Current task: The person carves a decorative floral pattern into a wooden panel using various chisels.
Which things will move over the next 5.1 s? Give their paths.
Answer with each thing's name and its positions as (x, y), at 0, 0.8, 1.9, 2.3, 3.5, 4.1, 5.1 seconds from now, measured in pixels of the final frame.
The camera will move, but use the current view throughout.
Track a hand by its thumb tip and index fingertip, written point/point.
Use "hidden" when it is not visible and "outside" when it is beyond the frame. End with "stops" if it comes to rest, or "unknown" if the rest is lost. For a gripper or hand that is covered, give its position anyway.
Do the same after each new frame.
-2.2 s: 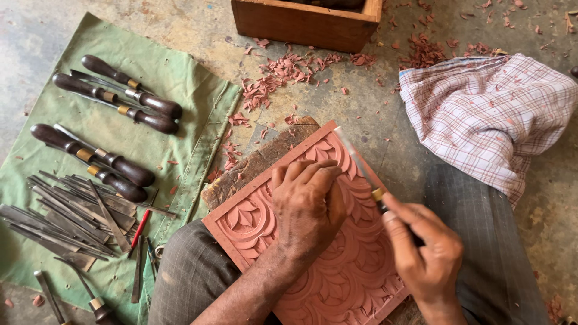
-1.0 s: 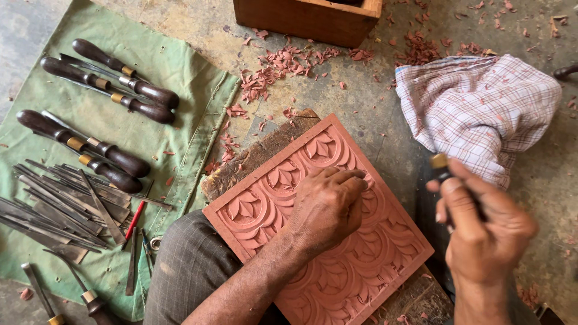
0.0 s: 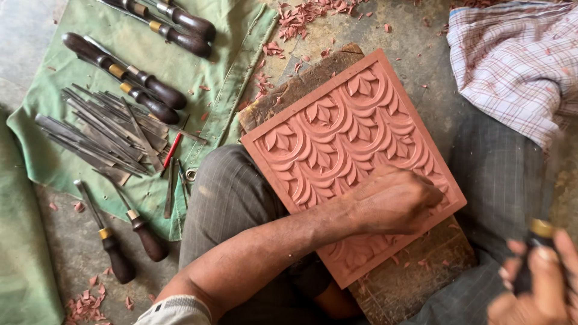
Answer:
chisel with dark wooden handle and brass ferrule: (541, 229) (553, 319) (567, 323) outside (349, 296) (348, 278) (355, 254)
left hand: (418, 207)/(426, 206) (307, 287)/(316, 284) (307, 305)/(314, 299) (309, 318)/(315, 309) (285, 265)/(282, 252) (312, 244)/(298, 239) (309, 236)/(300, 236)
right hand: (548, 261)/(555, 239) outside outside outside (356, 318)/(355, 297) (357, 295)/(357, 275) (375, 264)/(364, 249)

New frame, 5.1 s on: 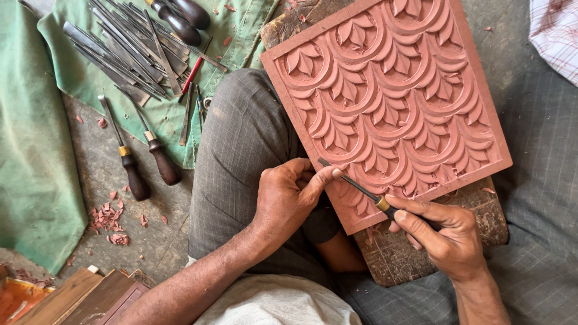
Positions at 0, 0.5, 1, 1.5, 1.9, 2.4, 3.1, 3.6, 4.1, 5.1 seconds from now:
chisel with dark wooden handle and brass ferrule: (383, 204) (376, 199) (362, 223) (356, 229) (352, 224) (356, 229) (351, 222) (348, 220) (337, 215) (379, 182)
left hand: (336, 173)/(325, 175) (334, 170)/(315, 186) (334, 177)/(328, 162) (333, 178)/(325, 164) (332, 173)/(325, 169) (331, 174)/(324, 168) (326, 168)/(325, 168) (324, 168)/(324, 170) (320, 163)/(322, 171) (329, 152)/(316, 159)
right hand: (403, 218)/(394, 201) (398, 214)/(391, 195) (365, 243)/(370, 221) (360, 246)/(366, 224) (358, 243)/(361, 220) (360, 244)/(363, 220) (359, 239)/(360, 215) (355, 237)/(357, 214) (343, 237)/(346, 211) (388, 197)/(388, 180)

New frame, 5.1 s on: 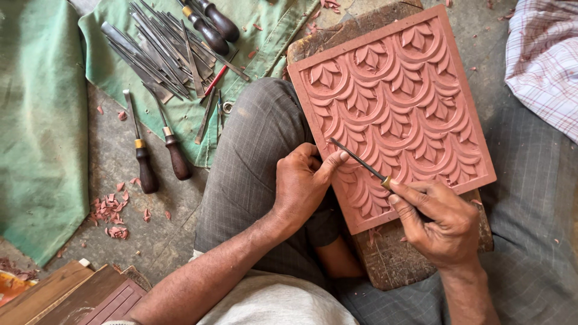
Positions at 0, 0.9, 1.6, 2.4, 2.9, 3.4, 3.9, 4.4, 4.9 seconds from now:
chisel with dark wooden handle and brass ferrule: (387, 183) (392, 173) (402, 170) (368, 207) (369, 204) (373, 203) (365, 199) (380, 201) (356, 213)
left hand: (344, 154)/(330, 161) (344, 151)/(330, 161) (343, 160)/(332, 157) (347, 167)/(338, 152) (346, 163)/(338, 154) (346, 162)/(338, 153) (343, 158)/(337, 150) (335, 143)/(328, 158) (345, 167)/(341, 159)
right hand: (394, 198)/(396, 181) (402, 183)/(401, 169) (411, 181)/(406, 166) (380, 226)/(378, 205) (383, 216)/(381, 199) (388, 215)/(383, 199) (380, 213)/(376, 197) (386, 229)/(391, 202) (362, 235)/(366, 214)

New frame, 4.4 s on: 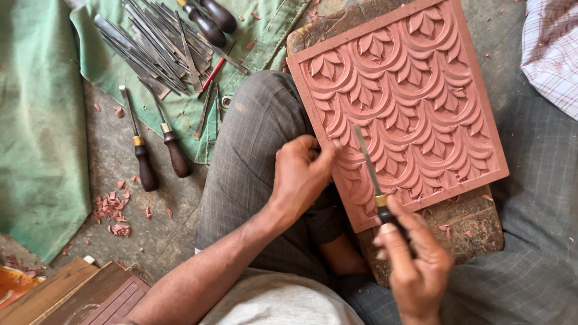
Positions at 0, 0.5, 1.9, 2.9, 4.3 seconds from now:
chisel with dark wooden handle and brass ferrule: (381, 200) (357, 214) (383, 193) (393, 221) (396, 204)
left hand: (335, 140)/(328, 156) (345, 165)/(341, 157) (313, 179)/(330, 139) (337, 180)/(319, 168) (378, 154)/(308, 71)
right hand: (388, 229)/(393, 201) (363, 236)/(367, 214) (385, 236)/(396, 184) (392, 247)/(406, 216) (401, 224)/(409, 200)

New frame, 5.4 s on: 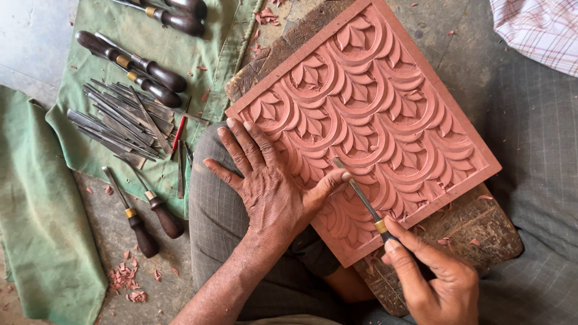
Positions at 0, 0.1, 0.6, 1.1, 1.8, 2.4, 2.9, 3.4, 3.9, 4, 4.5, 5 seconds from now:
chisel with dark wooden handle and brass ferrule: (382, 227) (381, 225) (376, 222) (380, 229) (369, 231) (370, 224) (368, 224) (368, 222) (384, 226) stops
right hand: (393, 249)/(393, 220) (391, 248)/(392, 219) (386, 241)/(388, 213) (388, 247)/(388, 219) (368, 252)/(373, 228) (370, 244)/(372, 222) (368, 245)/(372, 222) (368, 242)/(371, 220) (400, 247)/(396, 222) (401, 248)/(397, 222) (401, 250)/(397, 222) (398, 246)/(394, 220)

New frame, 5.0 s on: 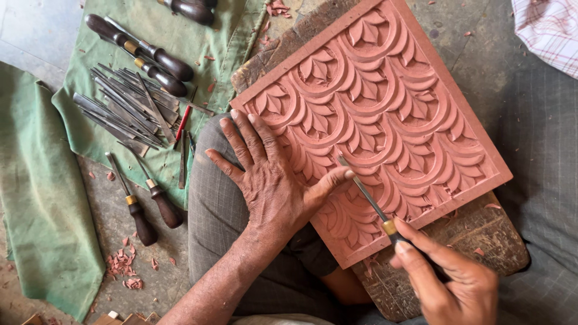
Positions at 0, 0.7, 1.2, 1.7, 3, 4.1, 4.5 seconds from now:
chisel with dark wooden handle and brass ferrule: (390, 227) (386, 224) (403, 216) (379, 237) (376, 230) (390, 228) (387, 225)
left hand: (345, 174)/(250, 116) (346, 173)/(249, 115) (345, 174)/(248, 116) (353, 189)/(253, 126) (350, 175)/(254, 120) (353, 182)/(254, 112) (349, 173)/(258, 110)
right hand: (404, 251)/(401, 224) (402, 250)/(399, 223) (413, 246)/(413, 217) (382, 262)/(388, 235) (381, 252)/(384, 225) (408, 248)/(403, 220) (402, 248)/(397, 218)

